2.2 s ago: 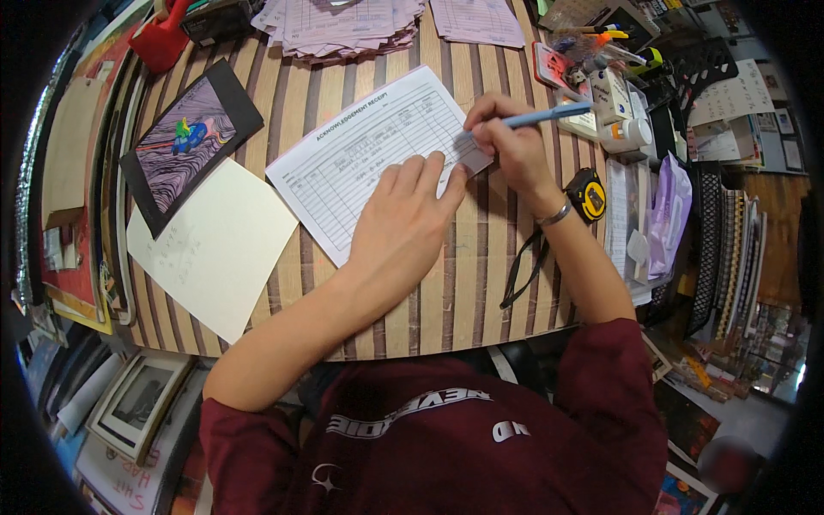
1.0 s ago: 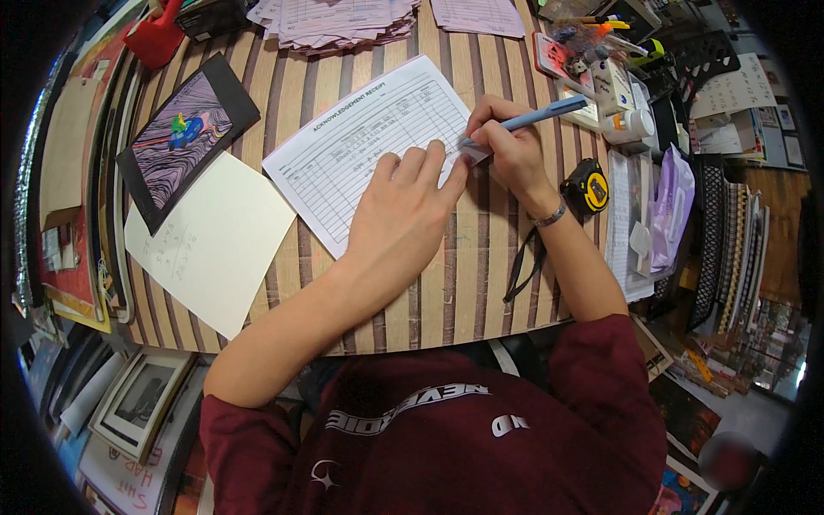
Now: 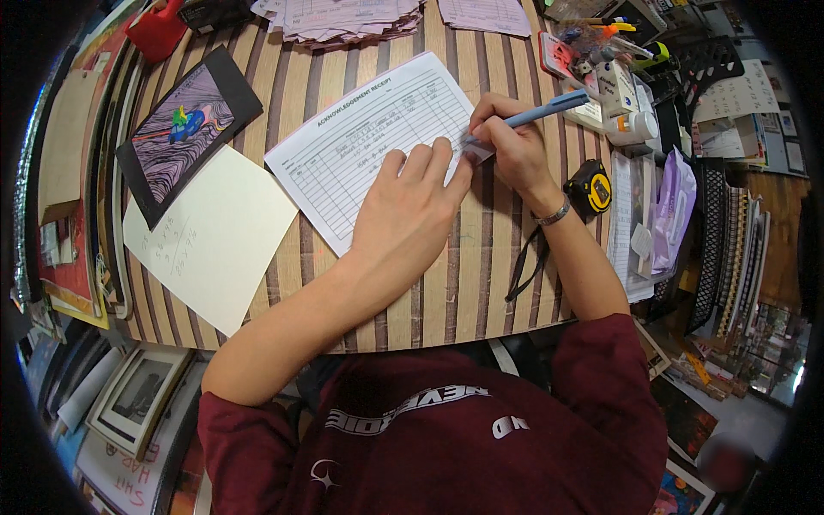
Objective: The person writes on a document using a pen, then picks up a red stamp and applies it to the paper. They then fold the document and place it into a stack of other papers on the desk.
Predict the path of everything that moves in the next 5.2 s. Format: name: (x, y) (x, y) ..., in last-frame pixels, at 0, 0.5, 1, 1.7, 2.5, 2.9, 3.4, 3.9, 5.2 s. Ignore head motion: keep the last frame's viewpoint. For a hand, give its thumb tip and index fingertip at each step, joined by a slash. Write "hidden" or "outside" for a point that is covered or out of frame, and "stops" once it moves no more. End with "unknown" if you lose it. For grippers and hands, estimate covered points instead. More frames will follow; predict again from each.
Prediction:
blue pen: (530, 115) (536, 112) (530, 115) (531, 114) (534, 113) (536, 111) (591, 102) (618, 168) (609, 185)
white acknowledgement receipt pad: (376, 149) (376, 149) (376, 149) (376, 149) (376, 149) (376, 149) (397, 135) (417, 191) (431, 209)
left hand: (435, 199)/(460, 163) (435, 199)/(463, 161) (435, 199)/(463, 159) (434, 197)/(467, 156) (435, 197)/(469, 156) (434, 196)/(469, 155) (436, 191)/(453, 145) (413, 168)/(409, 113) (535, 88)/(538, 43)
right hand: (481, 126)/(479, 136) (489, 123)/(486, 133) (484, 126)/(483, 136) (486, 122)/(483, 132) (485, 124)/(482, 130) (486, 122)/(482, 128) (528, 97)/(521, 107) (609, 171)/(623, 171) (708, 156)/(690, 146)

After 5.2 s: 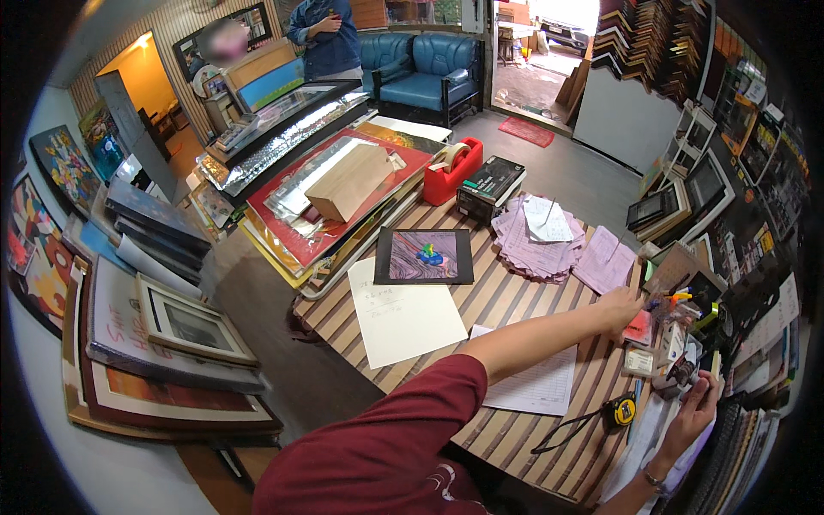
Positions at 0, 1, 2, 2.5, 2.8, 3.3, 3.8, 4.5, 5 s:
red ink pad with hinged lid: (636, 326) (592, 322) (596, 336) stops
red-faced date stamp: (677, 379) (658, 420) (556, 454) (542, 465) (539, 465) (554, 451) (542, 462) (539, 468) (535, 466)
left hand: (617, 340)/(631, 307) (592, 293)/(587, 290) (546, 465)/(567, 443) (534, 472)/(558, 453) (536, 474)/(559, 455) (543, 469)/(567, 439) (535, 472)/(555, 447) stops
right hand: (706, 378)/(698, 375) (678, 428)/(673, 418) (572, 444)/(556, 433) (565, 455)/(545, 442) (562, 454)/(543, 442) (571, 446)/(553, 434) (565, 450)/(544, 437) (566, 455)/(541, 438) (556, 453)/(535, 441)

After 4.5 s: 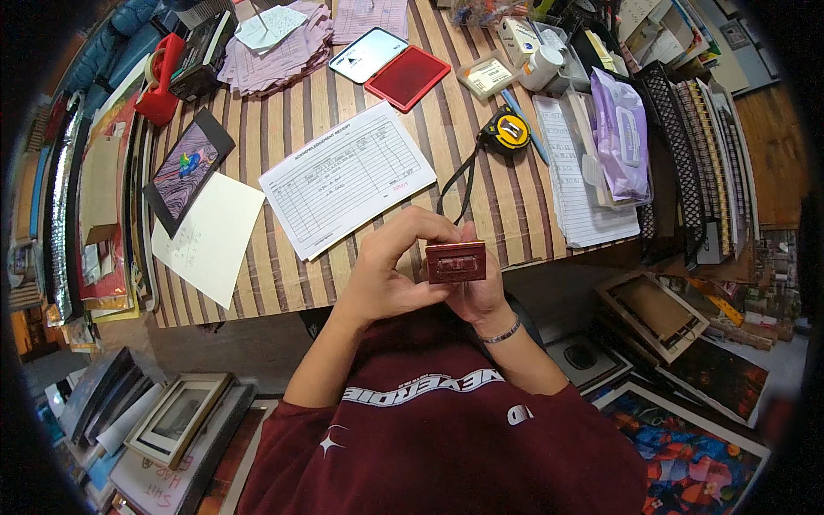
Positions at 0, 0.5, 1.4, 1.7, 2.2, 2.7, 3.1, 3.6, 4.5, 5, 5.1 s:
right hand: (480, 224)/(431, 227) (468, 229)/(429, 234) (473, 237)/(430, 246) (476, 237)/(424, 238) (469, 235)/(431, 244) (471, 238)/(429, 243) (471, 234)/(431, 246) (471, 235)/(432, 248) (470, 237)/(432, 249) (469, 240)/(425, 239) (470, 240)/(425, 237)

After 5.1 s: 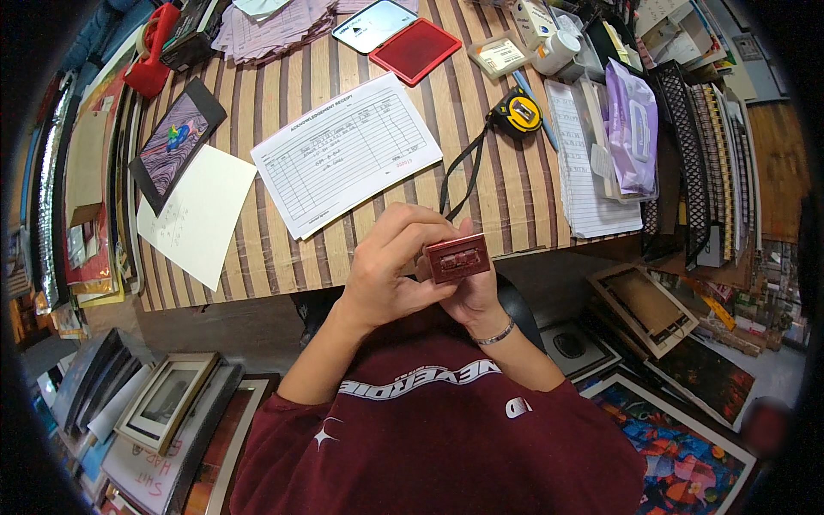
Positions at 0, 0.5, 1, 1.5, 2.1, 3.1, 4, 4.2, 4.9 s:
red-faced date stamp: (458, 259) (455, 259) (463, 270) (464, 262) (451, 275) stops
right hand: (474, 224)/(427, 219) (474, 223)/(431, 234) (483, 227)/(439, 232) (471, 253)/(448, 235) (469, 237)/(430, 234) (478, 240)/(435, 239) stops

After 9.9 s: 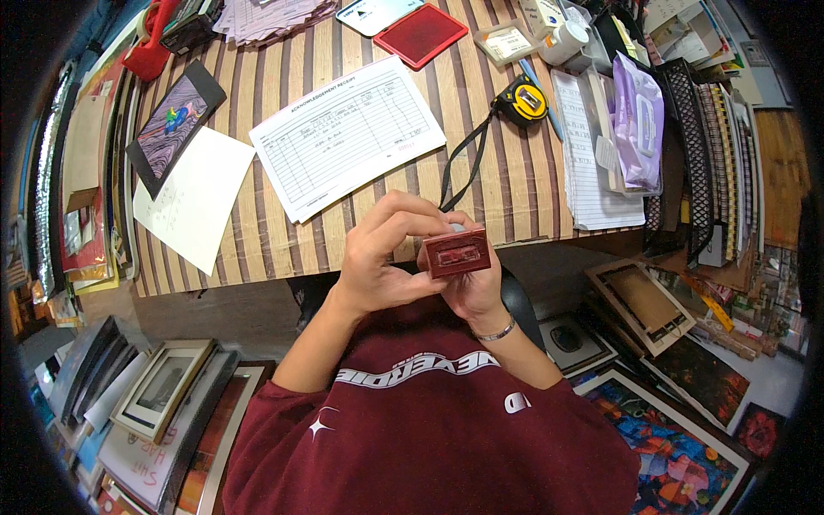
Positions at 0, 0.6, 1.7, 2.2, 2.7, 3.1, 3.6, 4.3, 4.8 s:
white acknowledgement receipt pad: (345, 136) (345, 136) (333, 141) (343, 138) (357, 146) (359, 151) (368, 151) stops
red-faced date stamp: (457, 252) (452, 255) (418, 35) (420, 33) (427, 26) (393, 105) (380, 141) (429, 17) (417, 31)
left hand: (449, 262)/(446, 227) (450, 265)/(449, 224) (283, 189)/(273, 177) (265, 145)/(264, 134) (284, 171)/(280, 158) (300, 185)/(290, 171) (298, 187)/(290, 174) (293, 182)/(284, 166) (280, 176)/(277, 163)
right hand: (479, 225)/(444, 217) (471, 226)/(439, 215) (413, 10)/(430, 10) (416, 7)/(432, 7) outside/(446, 1) (398, 85)/(414, 85) (385, 114)/(398, 118) outside (417, 1)/outside

